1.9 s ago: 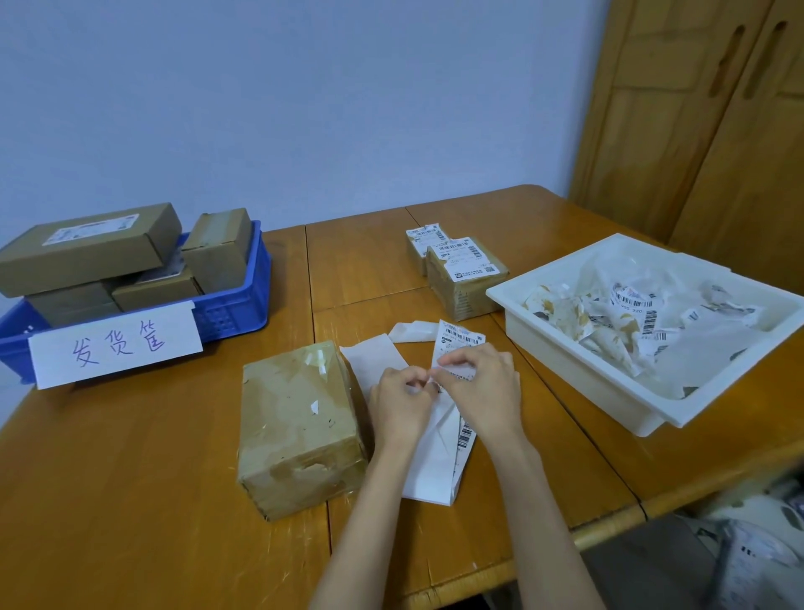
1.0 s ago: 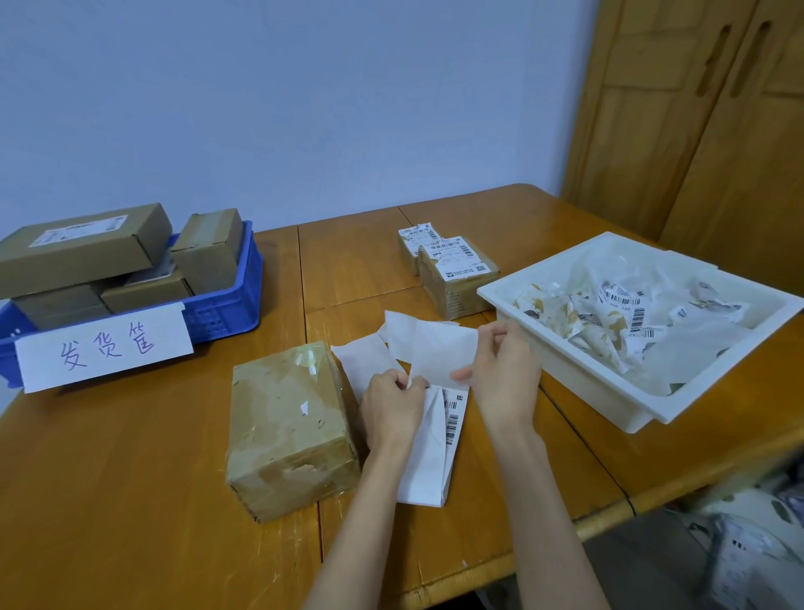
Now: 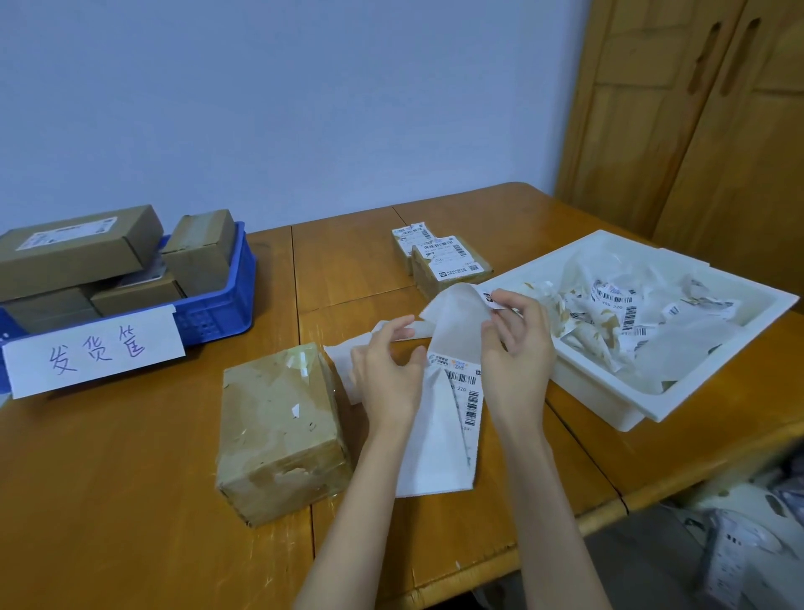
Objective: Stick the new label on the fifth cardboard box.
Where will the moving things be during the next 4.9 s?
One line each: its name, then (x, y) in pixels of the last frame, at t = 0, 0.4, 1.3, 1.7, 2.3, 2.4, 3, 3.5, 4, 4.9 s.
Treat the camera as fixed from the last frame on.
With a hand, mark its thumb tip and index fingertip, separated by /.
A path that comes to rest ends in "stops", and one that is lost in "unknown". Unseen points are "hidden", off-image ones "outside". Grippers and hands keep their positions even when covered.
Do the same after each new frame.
new white shipping label: (456, 319) (449, 318) (477, 279) (432, 283) (424, 311) (417, 311) (279, 365) (267, 387) (270, 391) (274, 394)
white label backing strip: (436, 425) (427, 431) (407, 408) stops
left hand: (422, 343)/(417, 317) (421, 341)/(420, 363) (429, 341)/(427, 334) (428, 286)/(444, 294) (409, 309)/(421, 311) (396, 303)/(407, 317) (253, 351)/(256, 349) (244, 375)/(234, 375) (248, 375)/(237, 373) (254, 381)/(227, 379)
right hand: (486, 326)/(491, 296) (488, 327)/(493, 294) (525, 302)/(526, 297) (465, 323)/(457, 320) (456, 315)/(446, 339) (449, 318)/(444, 341) (305, 358)/(305, 386) (296, 379)/(297, 402) (300, 381)/(301, 401) (298, 389)/(313, 404)

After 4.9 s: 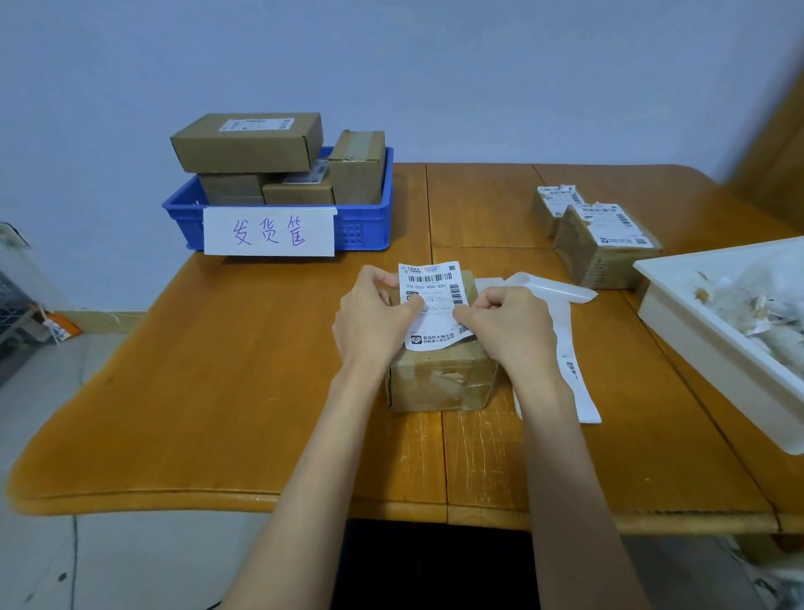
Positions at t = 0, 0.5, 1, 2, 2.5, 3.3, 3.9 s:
large taped cardboard box: (438, 356) (438, 356) (438, 356) (438, 356) (438, 343) stops
left hand: (417, 289)/(394, 280) (429, 285)/(426, 260) (424, 288)/(418, 259) (423, 292)/(440, 272) (429, 326)/(392, 270) (423, 330)/(396, 268) (440, 325)/(402, 264)
right hand: (458, 306)/(468, 324) (438, 294)/(425, 266) (440, 292)/(455, 258) (448, 288)/(455, 261) (454, 300)/(465, 283) (468, 262)/(479, 282) (422, 307)/(456, 288)

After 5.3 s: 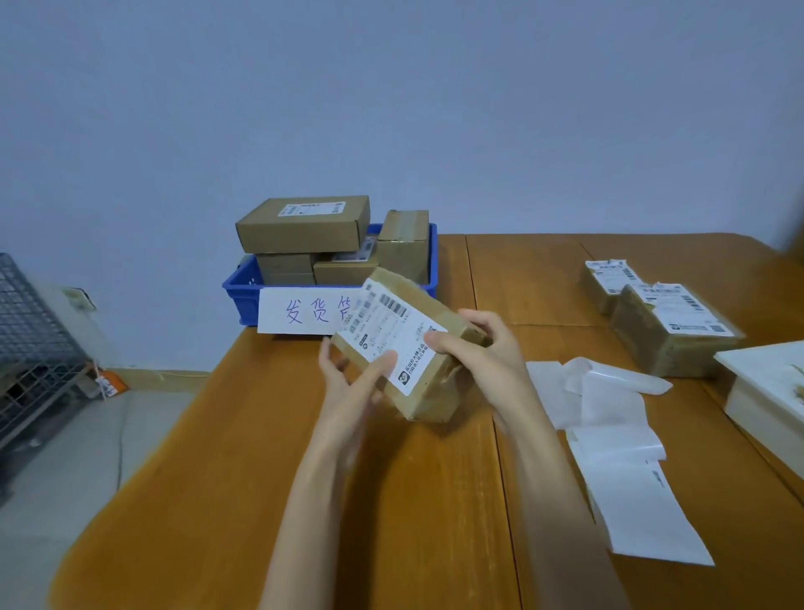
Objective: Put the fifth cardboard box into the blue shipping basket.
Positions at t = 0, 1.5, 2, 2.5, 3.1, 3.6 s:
new white shipping label: (391, 335) (270, 282) stops
large taped cardboard box: (408, 346) (280, 269) stops
cardboard box with torn old label: (675, 330) (675, 330) (675, 330) (675, 330) (645, 319) (501, 338)
left hand: (397, 360)/(340, 331) (278, 274)/(240, 278) (270, 277)/(216, 268) (505, 224)/(473, 232) (668, 295)/(637, 289) (506, 312)/(479, 301)
right hand: (422, 339)/(452, 310) (293, 269)/(319, 260) (302, 275)/(319, 269) (549, 226)/(563, 222) (679, 288)/(677, 304) (527, 305)/(540, 309)

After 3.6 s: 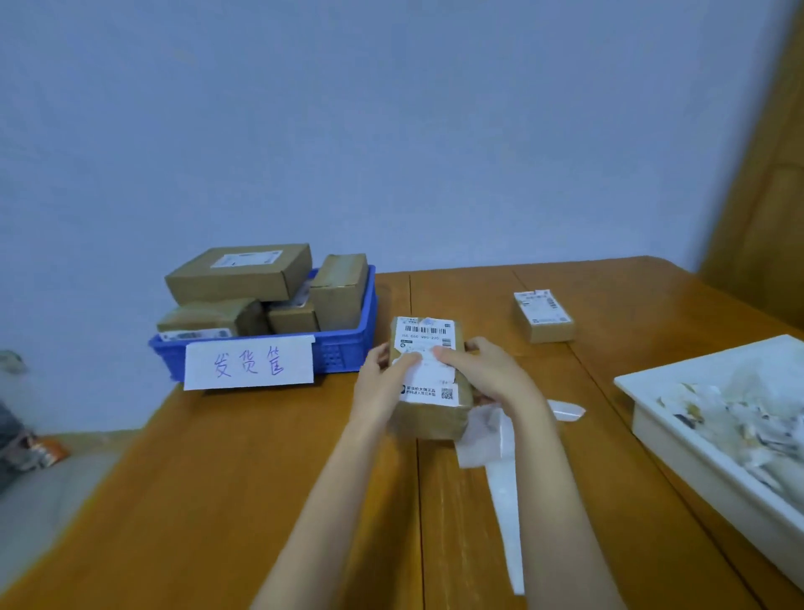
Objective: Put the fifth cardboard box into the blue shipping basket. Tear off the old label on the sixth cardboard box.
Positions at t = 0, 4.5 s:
right hand: (434, 347)/(453, 348) (375, 412)/(370, 423)

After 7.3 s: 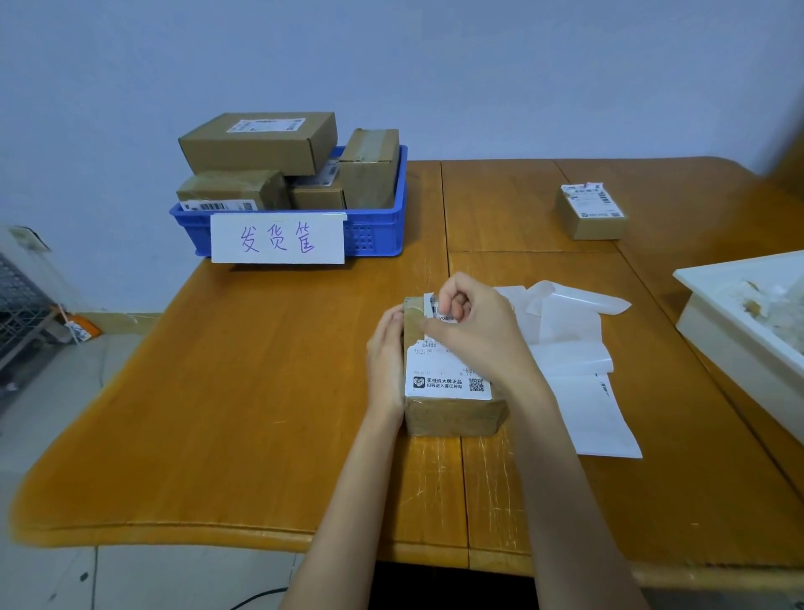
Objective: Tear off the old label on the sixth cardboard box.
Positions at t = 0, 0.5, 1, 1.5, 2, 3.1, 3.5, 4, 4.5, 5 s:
right hand: (423, 320)/(440, 315) (393, 326)/(410, 287) (431, 294)/(433, 269) (442, 303)/(446, 274) (436, 303)/(442, 275) (441, 308)/(464, 277) (500, 281)/(474, 273) (467, 291)/(445, 287) (452, 290)/(445, 291) (454, 299)/(449, 298)

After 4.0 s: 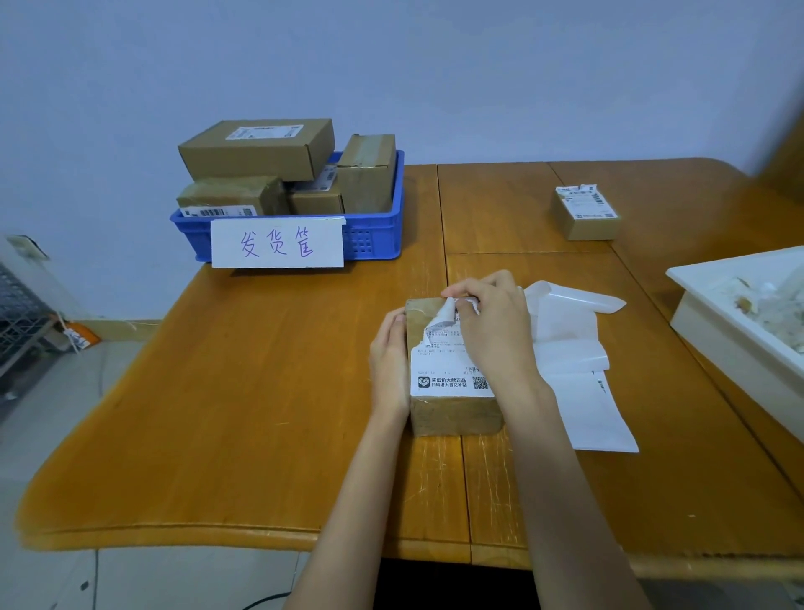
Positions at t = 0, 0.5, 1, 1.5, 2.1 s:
right hand: (465, 291)/(444, 288) (450, 291)/(443, 292) (452, 299)/(447, 299) (474, 295)/(466, 295) (489, 298)/(482, 291)

